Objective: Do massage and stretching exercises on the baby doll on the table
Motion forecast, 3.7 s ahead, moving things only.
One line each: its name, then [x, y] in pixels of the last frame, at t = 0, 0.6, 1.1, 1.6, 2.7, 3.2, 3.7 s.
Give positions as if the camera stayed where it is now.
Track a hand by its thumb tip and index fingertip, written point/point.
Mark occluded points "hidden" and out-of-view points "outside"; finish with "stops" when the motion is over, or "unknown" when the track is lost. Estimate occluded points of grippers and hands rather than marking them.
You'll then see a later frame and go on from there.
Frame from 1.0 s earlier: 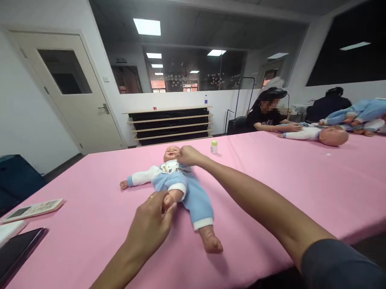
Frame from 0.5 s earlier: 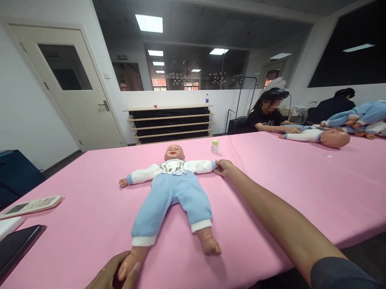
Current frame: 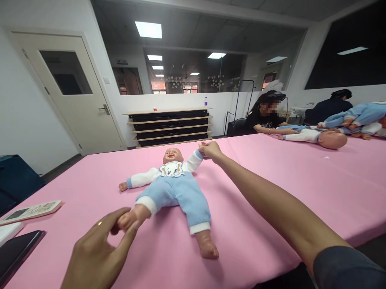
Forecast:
left hand: [137, 225]/[130, 214] [184, 203]/[184, 203] [132, 256]/[130, 238] [127, 239]/[122, 225] [146, 232]/[141, 223] unknown
right hand: [196, 150]/[197, 148] [175, 167]/[178, 164] unknown

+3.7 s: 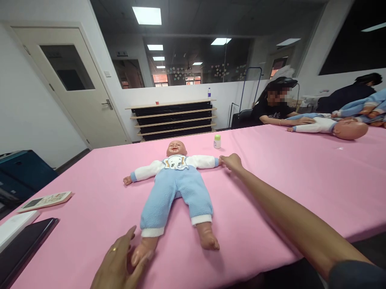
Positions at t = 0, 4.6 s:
left hand: [139, 249]/[132, 226] [137, 152]/[136, 154]
right hand: [221, 157]/[226, 160] [229, 199]/[228, 193]

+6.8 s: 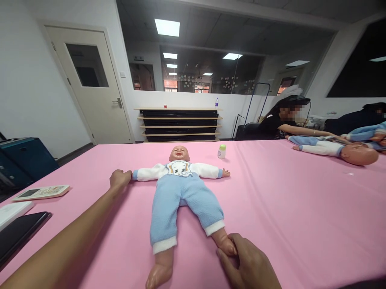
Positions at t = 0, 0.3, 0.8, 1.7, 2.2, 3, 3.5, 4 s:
left hand: [133, 171]/[128, 172] [146, 182]/[139, 175] [173, 239]/[164, 206] [168, 167]/[165, 156] [164, 167]/[163, 165] [176, 196]/[180, 180] [175, 244]/[182, 216] [196, 174]/[198, 168]
right hand: [225, 250]/[231, 254] [217, 255]/[223, 260] [198, 262]/[202, 267] [190, 175]/[191, 164] [194, 167]/[196, 165] [184, 199]/[180, 183] [190, 248]/[183, 219] unknown

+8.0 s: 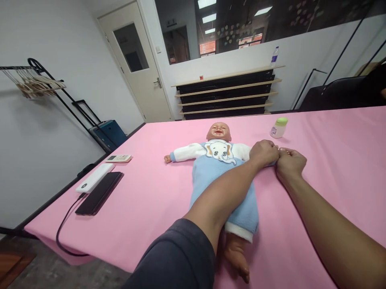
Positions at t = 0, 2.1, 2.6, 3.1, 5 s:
left hand: [279, 148]/[276, 151] [169, 149]/[172, 148] stops
right hand: [280, 150]/[279, 150] [169, 150]/[169, 149] stops

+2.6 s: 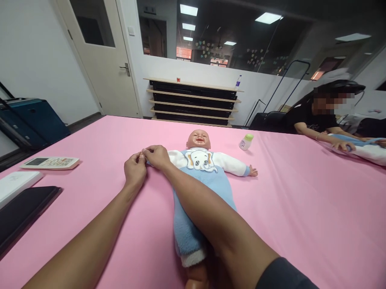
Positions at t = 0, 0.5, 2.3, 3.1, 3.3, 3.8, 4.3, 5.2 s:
baby doll in blue and white outfit: [202, 181] [203, 181] [202, 182] [199, 178] [198, 177] [212, 201] [214, 205] [215, 205]
left hand: [144, 155]/[145, 152] [142, 155]/[146, 154] [142, 153]/[144, 155] [140, 158]/[136, 150] [143, 159]/[140, 149] [200, 244]/[204, 228] [209, 285]/[205, 255] [208, 286]/[223, 262]
right hand: [143, 151]/[143, 153] [143, 154]/[141, 152] [143, 153]/[141, 151] [174, 169]/[170, 162] [227, 238]/[216, 222] outside/[223, 261] [239, 275]/[230, 262] outside/[226, 261]

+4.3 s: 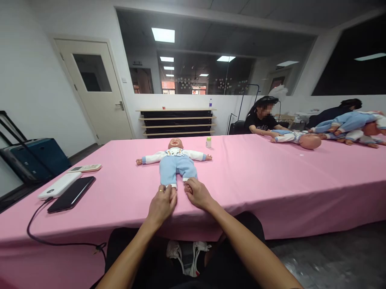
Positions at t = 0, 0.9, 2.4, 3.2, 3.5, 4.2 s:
left hand: [175, 195]/[175, 187] [176, 198]/[183, 189] [172, 196]/[174, 192] [191, 187]/[192, 177] [192, 183]/[191, 172] [191, 180]/[193, 176]
right hand: [189, 190]/[185, 186] [187, 193]/[181, 182] [190, 189]/[186, 183] [191, 187]/[186, 185] [193, 184]/[188, 176] [194, 183]/[189, 177]

